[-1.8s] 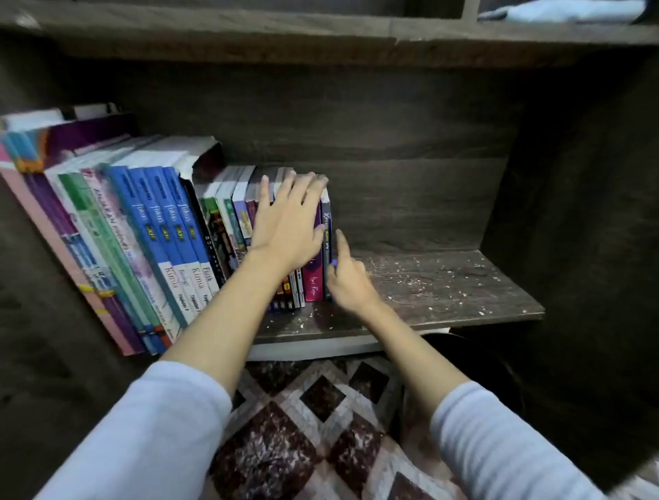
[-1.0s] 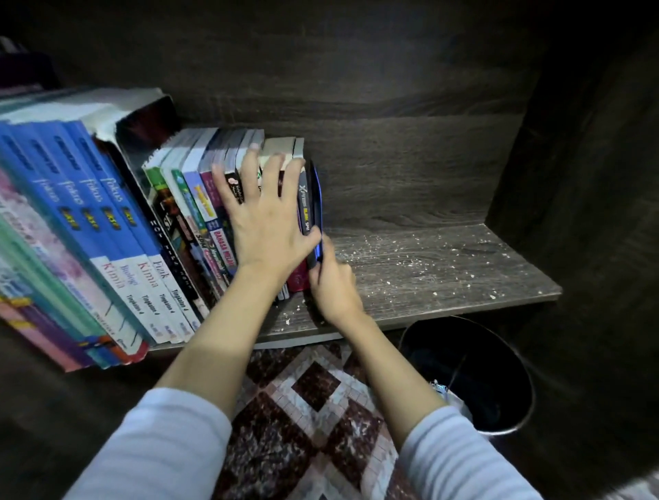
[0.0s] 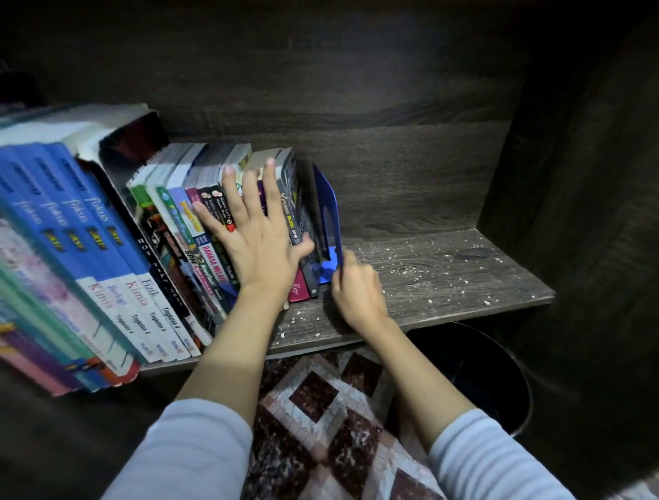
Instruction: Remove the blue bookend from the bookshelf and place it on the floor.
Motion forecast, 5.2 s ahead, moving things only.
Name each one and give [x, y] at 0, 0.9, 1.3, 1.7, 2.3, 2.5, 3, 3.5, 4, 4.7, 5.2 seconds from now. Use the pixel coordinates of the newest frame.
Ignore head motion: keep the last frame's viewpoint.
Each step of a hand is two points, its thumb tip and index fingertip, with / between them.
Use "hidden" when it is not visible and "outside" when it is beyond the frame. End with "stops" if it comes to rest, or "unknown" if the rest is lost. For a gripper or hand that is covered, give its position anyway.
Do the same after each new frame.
blue metal bookend: [329, 229] [416, 223] [451, 203] [520, 225] outside outside outside outside outside outside outside
left hand: [312, 238]/[261, 158] [321, 236]/[266, 155] [351, 233]/[325, 227] [400, 294]/[398, 287] [489, 436]/[477, 419] [485, 477]/[479, 462] outside outside outside [475, 438]/[475, 426] [299, 294]/[310, 281]
right hand: [339, 268]/[341, 249] [424, 257]/[425, 239] [453, 249]/[451, 225] [535, 290]/[544, 234] outside outside outside outside outside [575, 474]/[563, 456] [465, 351]/[453, 326]

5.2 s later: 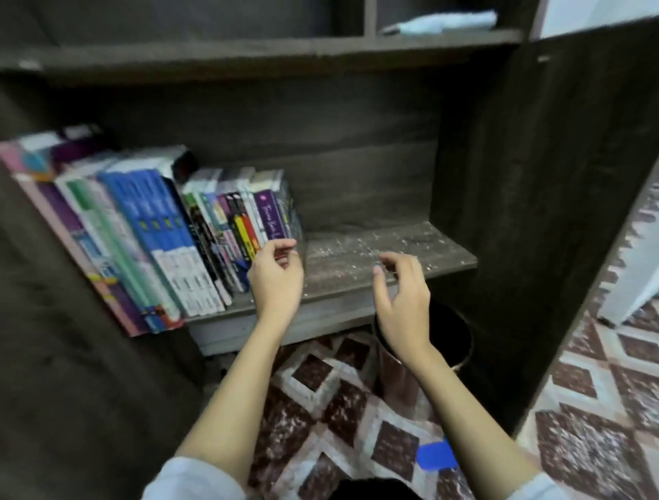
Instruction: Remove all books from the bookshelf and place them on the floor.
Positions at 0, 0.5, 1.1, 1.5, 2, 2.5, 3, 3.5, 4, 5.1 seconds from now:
gray Ekonomi Asas book and purple novel: [276, 211] [276, 211] [287, 229] [289, 215] [290, 215] [293, 188] [248, 238] [231, 391] [257, 406] [247, 402]
left hand: [290, 248]/[296, 241] [246, 203]/[239, 174] [256, 212]/[251, 182] [305, 224]/[266, 205] [307, 217]/[272, 206] [304, 195]/[274, 171] [226, 254]/[208, 219] [193, 401]/[202, 361] [236, 409]/[235, 398] [242, 391]/[242, 382]
right hand: [380, 268]/[378, 260] [278, 200]/[275, 179] [281, 198]/[274, 188] [312, 189]/[300, 179] [306, 221]/[306, 212] [309, 190]/[324, 162] [270, 239]/[269, 226] [237, 385]/[252, 377] [257, 395]/[259, 404] [270, 372]/[275, 374]

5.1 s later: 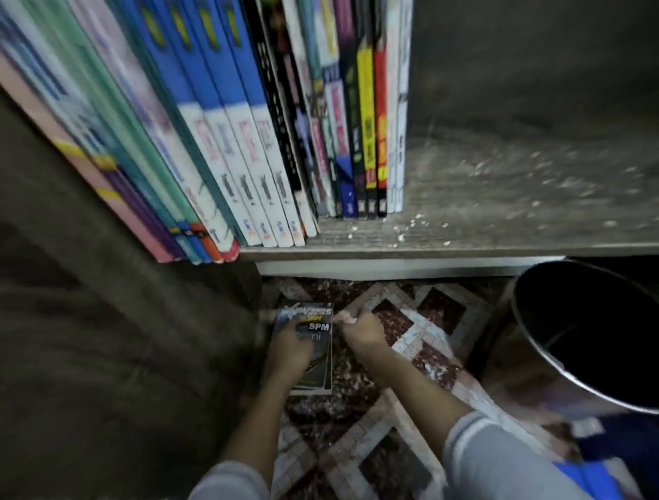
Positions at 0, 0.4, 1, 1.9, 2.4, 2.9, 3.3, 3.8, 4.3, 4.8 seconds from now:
bunch of comics with yellow Lawak Kampus cover: [392, 113] [392, 113] [392, 113] [414, 45] [401, 58] [412, 52] outside [426, 239] [317, 379] [349, 385]
left hand: [305, 335]/[305, 320] [340, 322]/[330, 302] [342, 20]/outside [439, 69]/outside [438, 61]/[378, 33] [469, 27]/[418, 19] outside [439, 189]/[361, 159] [266, 359]/[273, 343] [316, 345]/[315, 354]
right hand: [345, 321]/[348, 322] [411, 310]/[408, 316] outside outside [427, 101]/[420, 74] [437, 66]/[440, 34] outside [531, 211]/[513, 225] [354, 358]/[368, 351] [371, 402]/[377, 366]

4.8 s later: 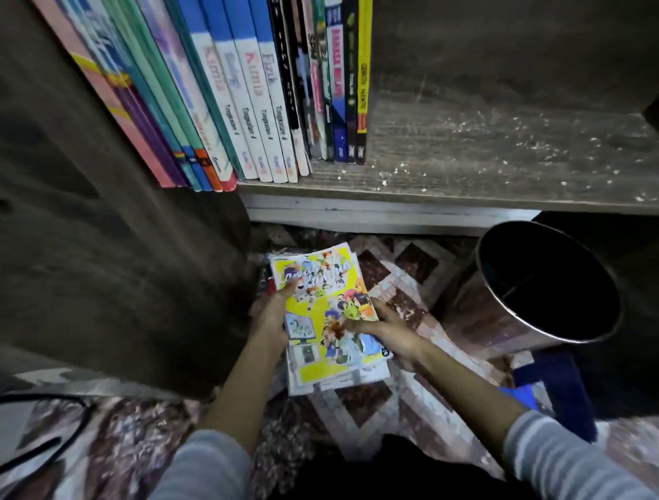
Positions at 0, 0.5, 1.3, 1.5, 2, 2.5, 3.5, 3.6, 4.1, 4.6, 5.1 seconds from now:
bunch of comics with yellow Lawak Kampus cover: [327, 318] [362, 300] [343, 289] stops
bunch of books with Cerita Hantu cover: [349, 82] [349, 82] [349, 82] [349, 82] [349, 82] [349, 82] outside outside outside outside [366, 256]
left hand: [301, 281]/[300, 290] [338, 301]/[332, 313] [334, 302]/[322, 282] [342, 294]/[337, 273] [345, 219]/[354, 209] outside [417, 19]/outside [408, 21]/outside outside outside [344, 280]/[333, 221]
right hand: [345, 328]/[352, 302] [364, 304]/[378, 294] [366, 294]/[367, 282] [374, 283]/[374, 274] [395, 209]/[383, 200] outside [427, 38]/[417, 5] [415, 45]/[406, 22] [406, 8]/outside outside [394, 260]/[399, 225]

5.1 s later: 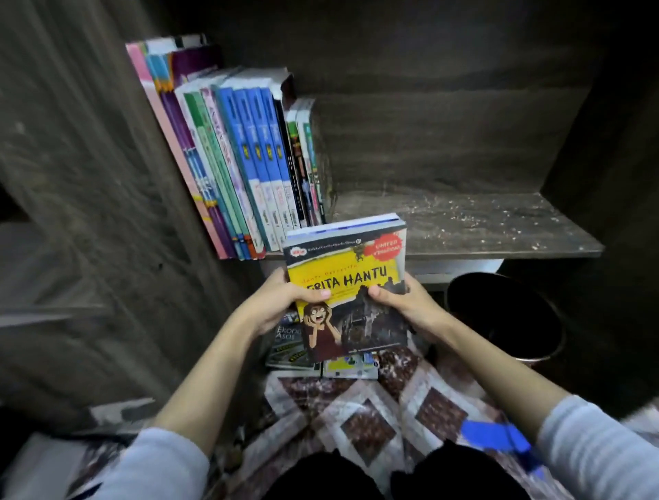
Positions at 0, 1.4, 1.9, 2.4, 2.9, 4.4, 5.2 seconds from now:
bunch of books with Cerita Hantu cover: [348, 291] [352, 337] stops
bunch of comics with Newsflash cover: [307, 165] [307, 165] [307, 165] [307, 165] [304, 150] [371, 143] [341, 290]
left hand: [333, 302]/[327, 270] [325, 344]/[332, 345] [330, 323]/[337, 319] [310, 249]/[320, 241] [311, 177]/[303, 148] [362, 172]/[355, 158] [321, 304]/[322, 279]
right hand: [363, 290]/[367, 271] [366, 329]/[366, 331] [371, 317]/[366, 312] [355, 250]/[347, 248] [294, 121]/[285, 112] [380, 164]/[378, 141] [360, 293]/[369, 267]

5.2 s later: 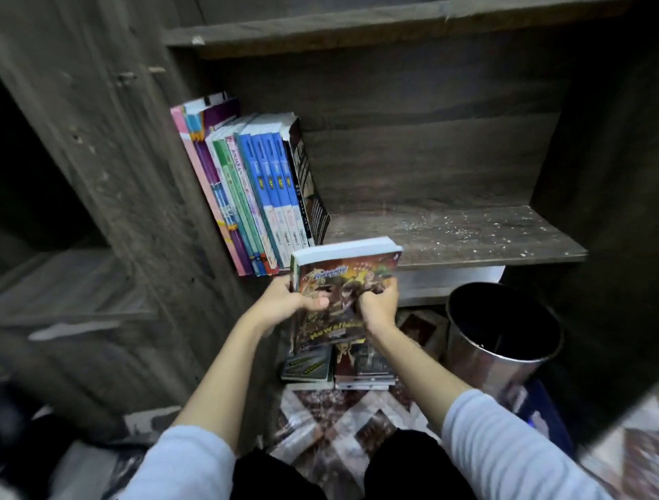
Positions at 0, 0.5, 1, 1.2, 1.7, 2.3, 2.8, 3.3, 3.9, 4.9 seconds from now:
bunch of comics with Newsflash cover: [343, 294] [326, 348] [306, 346] [307, 345] stops
bunch of two blue textbooks and a black book: [290, 191] [290, 191] [290, 191] [290, 191] [290, 191] [290, 191] [290, 191] [290, 191] [312, 176] [324, 181]
left hand: [327, 308]/[328, 287] [314, 337]/[303, 334] [285, 334]/[277, 332] [290, 337]/[286, 334] [305, 335]/[297, 327] [312, 302]/[325, 287] [260, 159]/[237, 104] [259, 160]/[249, 120] [322, 188]/[283, 149] [319, 179]/[306, 168]
right hand: [363, 300]/[370, 277] [348, 347]/[366, 339] [319, 341]/[328, 340] [324, 346]/[324, 339] [329, 332]/[323, 328] [346, 295]/[336, 291] [283, 157]/[275, 112] [271, 146]/[267, 124] [307, 143]/[300, 130] [346, 186]/[341, 160]

